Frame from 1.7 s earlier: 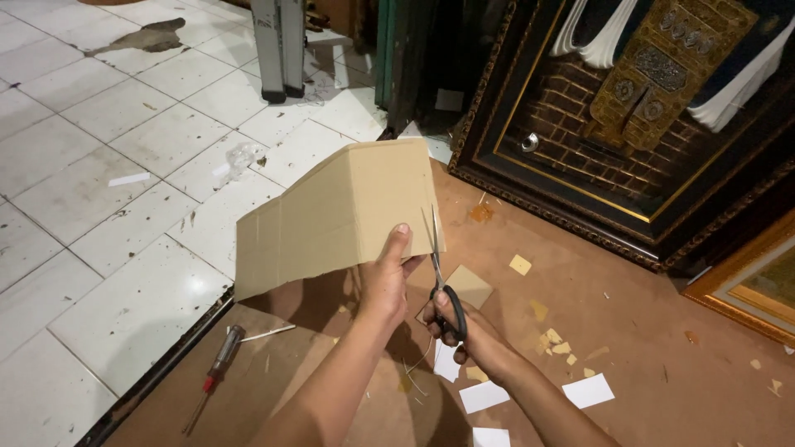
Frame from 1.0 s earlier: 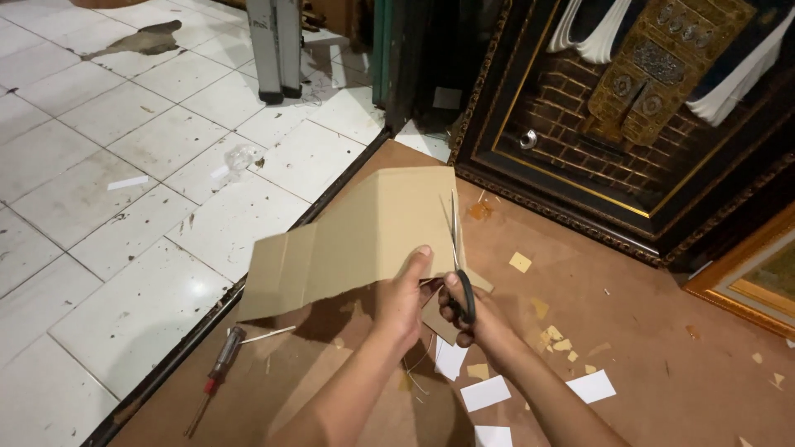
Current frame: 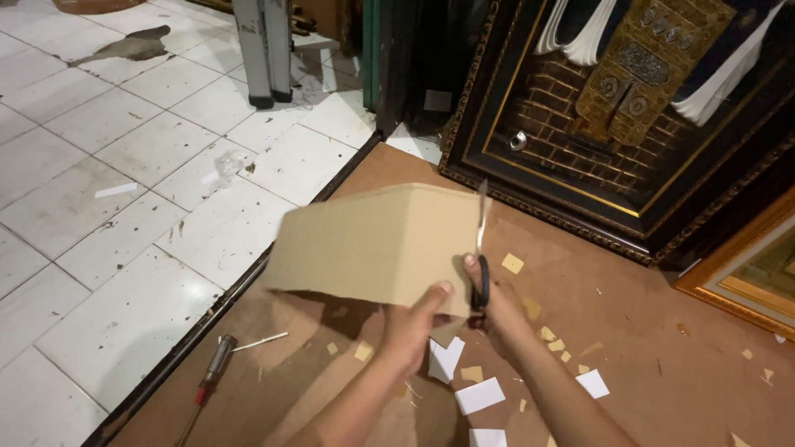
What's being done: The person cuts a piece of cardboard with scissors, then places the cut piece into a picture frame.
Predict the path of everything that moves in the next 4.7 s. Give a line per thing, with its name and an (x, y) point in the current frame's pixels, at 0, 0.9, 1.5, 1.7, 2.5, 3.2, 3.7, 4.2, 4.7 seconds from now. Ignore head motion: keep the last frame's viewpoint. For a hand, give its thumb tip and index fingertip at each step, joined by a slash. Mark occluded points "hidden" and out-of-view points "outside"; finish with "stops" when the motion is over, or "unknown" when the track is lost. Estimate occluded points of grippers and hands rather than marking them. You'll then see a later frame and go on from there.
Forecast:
large cardboard sheet: (376, 246) (308, 199) (307, 201) (297, 204) (346, 230) (310, 208) (368, 251) (388, 228) (320, 195)
black-handled scissors: (481, 253) (419, 307) (419, 288) (416, 288) (440, 274) (439, 277) (478, 252) (520, 241) (422, 292)
left hand: (447, 285)/(433, 261) (371, 222)/(365, 227) (403, 232)/(384, 278) (399, 231)/(381, 274) (409, 251)/(418, 268) (407, 251)/(400, 301) (443, 277)/(443, 303) (404, 260)/(398, 271) (387, 232)/(392, 259)
right hand: (464, 255)/(461, 288) (409, 332)/(405, 338) (409, 300)/(418, 331) (402, 303)/(417, 332) (431, 279)/(428, 313) (439, 279)/(420, 318) (465, 249)/(474, 291) (484, 258)/(486, 267) (410, 312)/(415, 330)

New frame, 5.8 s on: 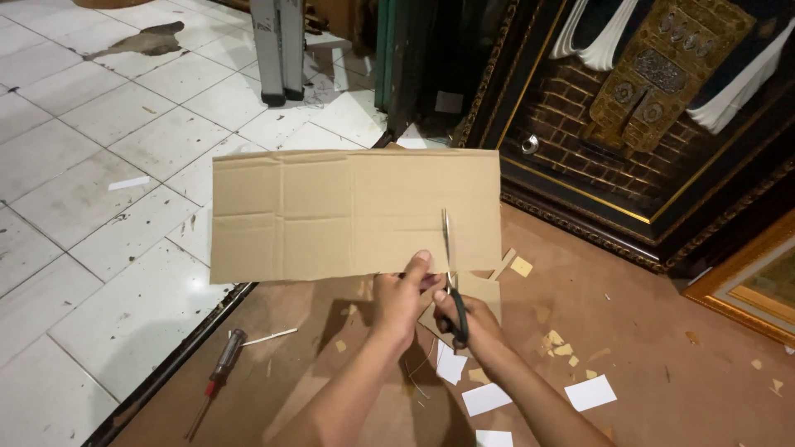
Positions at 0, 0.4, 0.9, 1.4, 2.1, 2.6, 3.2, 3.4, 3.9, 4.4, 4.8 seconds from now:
large cardboard sheet: (355, 215) (368, 222) (386, 240) (370, 221) (348, 197) (396, 251) (395, 272) (389, 267) (335, 206) (366, 205) (369, 203)
black-handled scissors: (451, 283) (442, 284) (455, 276) (461, 283) (469, 279) (492, 262) (490, 259) (488, 260) (477, 310) (444, 292) (451, 287)
left hand: (428, 254)/(434, 271) (404, 239)/(403, 239) (426, 261)/(422, 262) (434, 260)/(413, 312) (416, 244)/(401, 286) (461, 278)/(469, 305) (465, 302)/(472, 317) (457, 291)/(457, 286) (376, 238)/(378, 248) (407, 244)/(413, 250) (412, 241)/(417, 247)
right hand: (436, 291)/(437, 317) (424, 301)/(443, 324) (436, 278)/(450, 310) (461, 280)/(432, 325) (483, 278)/(464, 335) (482, 259)/(494, 298) (474, 260)/(480, 292) (467, 263)/(481, 289) (461, 308)/(449, 326) (432, 308)/(437, 331) (439, 299)/(442, 326)

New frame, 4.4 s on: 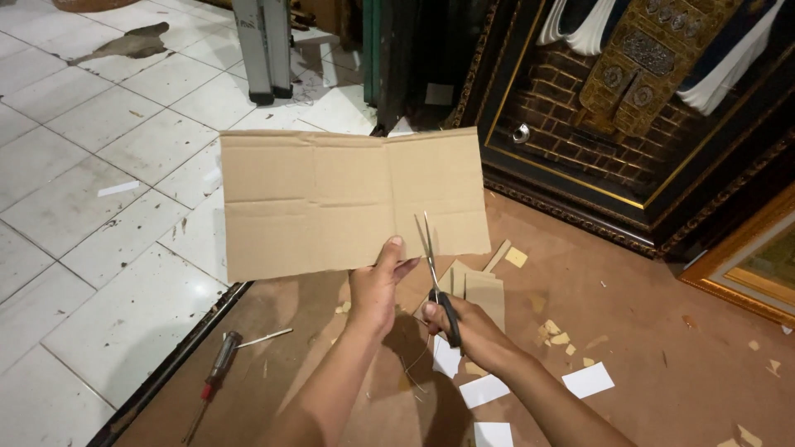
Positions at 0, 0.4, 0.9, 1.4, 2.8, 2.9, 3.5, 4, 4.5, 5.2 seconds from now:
large cardboard sheet: (355, 201) (357, 199) (353, 204) (375, 222) (396, 229) (392, 227) (379, 248) (317, 283) (323, 289) (323, 289)
black-handled scissors: (436, 286) (442, 282) (431, 285) (453, 278) (488, 258) (486, 254) (472, 263) (551, 310) (563, 345) (577, 332)
stack of cardboard strips: (478, 294) (478, 294) (478, 294) (478, 294) (478, 294) (478, 294) (478, 294) (478, 294) (478, 294) (487, 325)
cardboard strip: hidden hidden hidden hidden hidden hidden hidden (450, 295) (452, 296) (486, 306)
left hand: (398, 239)/(405, 245) (402, 236)/(408, 241) (401, 244)/(391, 242) (423, 265)/(423, 276) (450, 294)/(454, 310) (451, 287)/(454, 304) (442, 301)/(439, 309) (357, 281)/(367, 294) (444, 304)/(425, 288) (479, 340)/(457, 313)
right hand: (425, 302)/(431, 325) (431, 293)/(435, 320) (421, 302)/(436, 327) (441, 286)/(447, 315) (469, 251)/(471, 292) (469, 252)/(470, 291) (453, 259)/(461, 292) (520, 335)/(548, 347) (563, 374)/(571, 369) (486, 321)/(502, 324)

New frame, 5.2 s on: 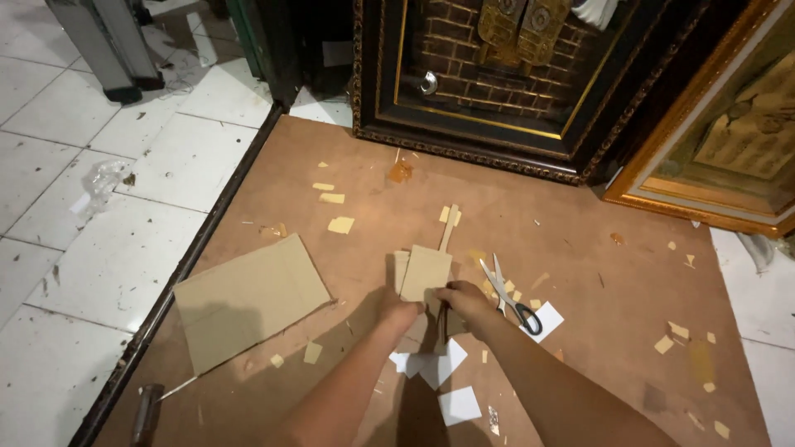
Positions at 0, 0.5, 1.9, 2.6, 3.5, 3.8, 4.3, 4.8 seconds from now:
black ornate picture frame: (497, 60) (497, 60) (497, 60) (497, 60) outside outside outside outside
stack of cardboard strips: (420, 304) (451, 325) (707, 410) outside stops
cardboard strip: (426, 274) (452, 300) (604, 375) hidden hidden hidden hidden hidden
left hand: (428, 308)/(403, 286) (441, 311)/(431, 308) (557, 407)/(559, 352) (787, 318)/(740, 318) outside outside outside outside
right hand: (429, 290)/(447, 286) (452, 307)/(457, 302) (618, 383)/(618, 371) (778, 372)/(773, 368) outside outside outside outside

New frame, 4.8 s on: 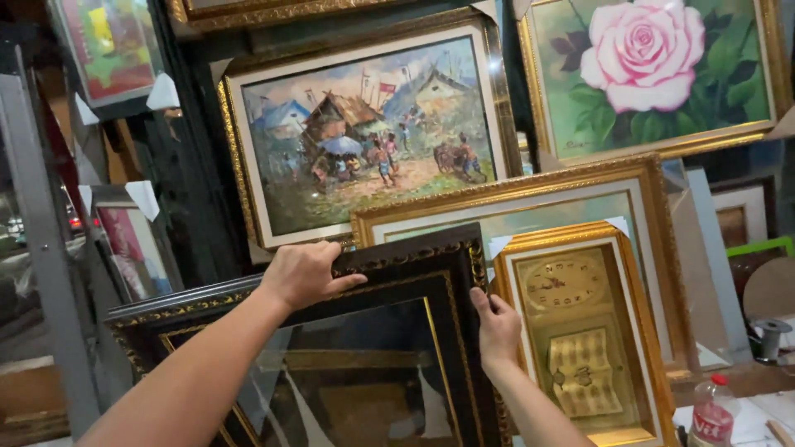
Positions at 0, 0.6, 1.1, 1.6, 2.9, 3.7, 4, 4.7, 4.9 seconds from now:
black ornate picture frame: (329, 379) (322, 387) (328, 377) (334, 368) (301, 401) (316, 386) (319, 381) (309, 370) (308, 360)
cardboard strip: hidden hidden outside outside (458, 272) (439, 258) (427, 251) stops
right hand: (475, 289)/(481, 306) (518, 368)/(511, 364) outside outside (478, 279)/(507, 261) (427, 303)/(462, 266) (432, 278)/(460, 255) (436, 275)/(462, 268) (434, 273)/(459, 271)

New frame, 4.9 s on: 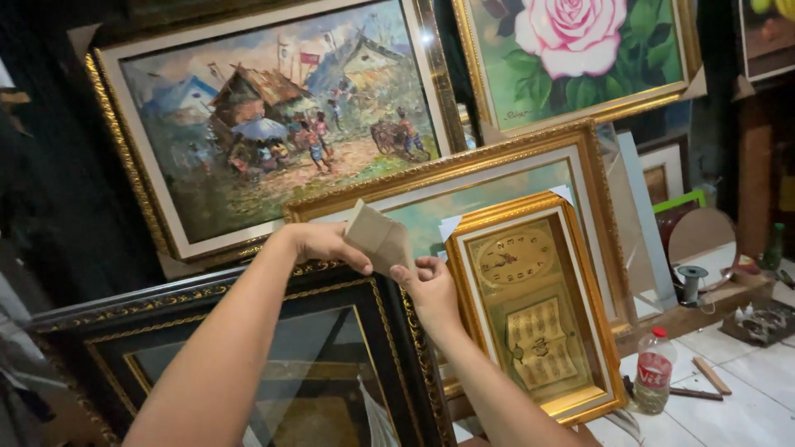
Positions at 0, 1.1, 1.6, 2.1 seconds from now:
black ornate picture frame: (255, 385) hidden hidden (329, 385)
cardboard strip: (381, 241) hidden hidden (309, 317)
metal staple gun: hidden outside outside (610, 373)
right hand: (390, 267)/(417, 261) outside outside (622, 380)/(599, 370)

